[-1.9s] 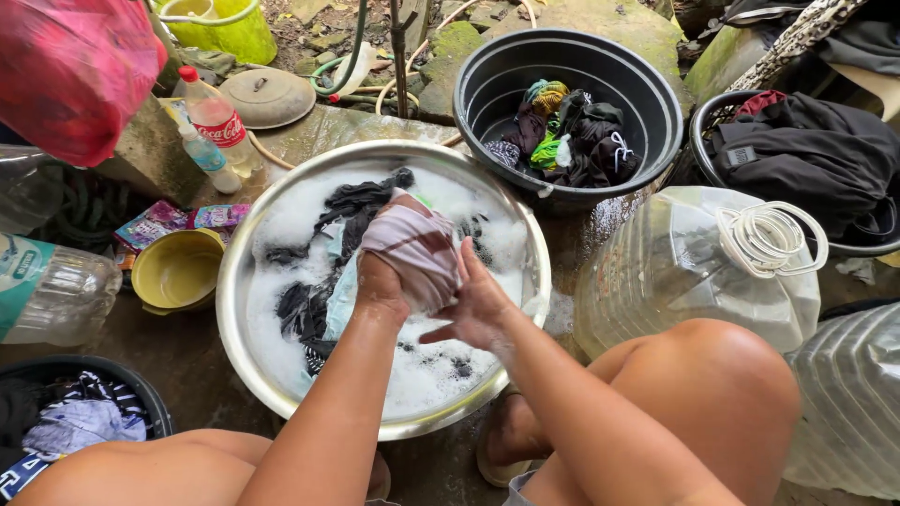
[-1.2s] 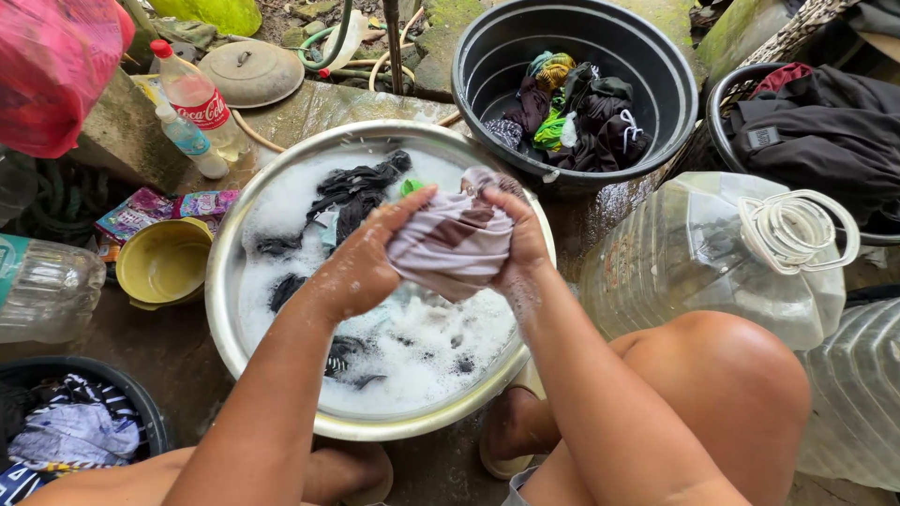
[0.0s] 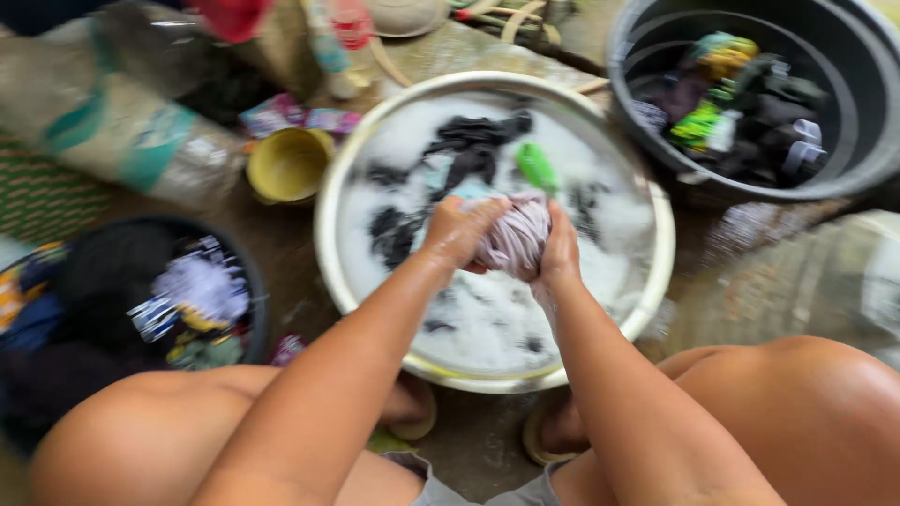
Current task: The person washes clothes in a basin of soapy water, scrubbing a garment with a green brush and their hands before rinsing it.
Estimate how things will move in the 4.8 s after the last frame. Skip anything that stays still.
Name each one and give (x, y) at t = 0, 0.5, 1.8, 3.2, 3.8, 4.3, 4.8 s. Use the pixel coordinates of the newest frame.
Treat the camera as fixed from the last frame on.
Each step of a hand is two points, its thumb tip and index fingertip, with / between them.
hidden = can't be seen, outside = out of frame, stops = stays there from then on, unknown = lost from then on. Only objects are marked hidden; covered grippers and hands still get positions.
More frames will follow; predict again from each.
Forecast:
pale pink and brown garment: (513, 236) (10, 221) hidden hidden hidden hidden hidden
green scrub brush: (536, 167) (536, 167) (536, 167) (525, 254) (514, 241) (512, 236) (463, 143)
gray and black garment: hidden hidden hidden (477, 346) (555, 264) (519, 293) (519, 282)
left hand: (497, 201)/(497, 220) (19, 170)/(15, 155) (449, 311)/(449, 271) (527, 278)/(516, 237) (452, 272)/(451, 270) (490, 241)/(514, 234) (484, 197)/(450, 175)
right hand: (552, 195)/(527, 192) (369, 215)/(368, 228) (523, 269)/(545, 242) (476, 311)/(486, 298) (590, 223)/(589, 221) (493, 298)/(522, 257) (521, 276)/(516, 251)

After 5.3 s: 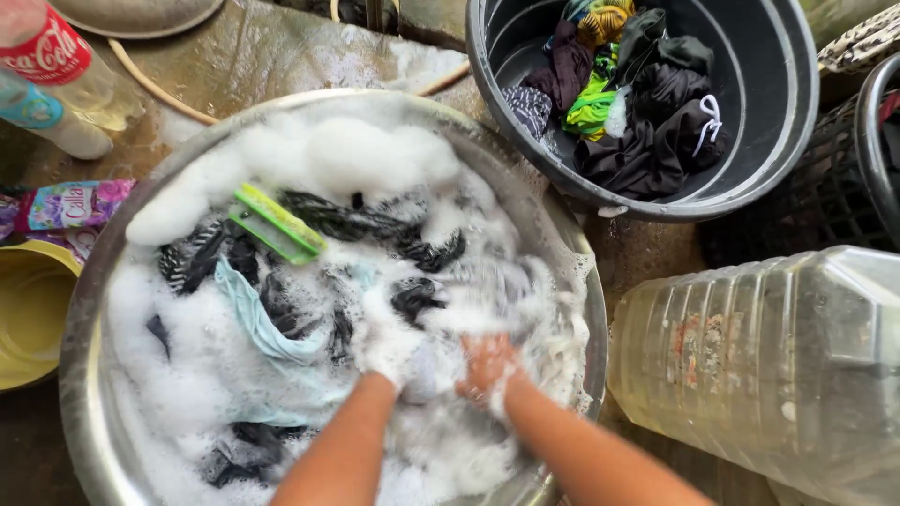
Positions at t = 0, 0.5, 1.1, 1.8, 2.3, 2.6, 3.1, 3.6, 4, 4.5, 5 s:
gray and black garment: (439, 344) (507, 412) hidden (463, 367) (419, 309) (421, 321) (416, 346) outside hidden (454, 420) (430, 434)
left hand: (416, 300)/(398, 297) (440, 294)/(469, 288) unknown
right hand: (453, 360)/(462, 340) (545, 320)/(509, 319) unknown

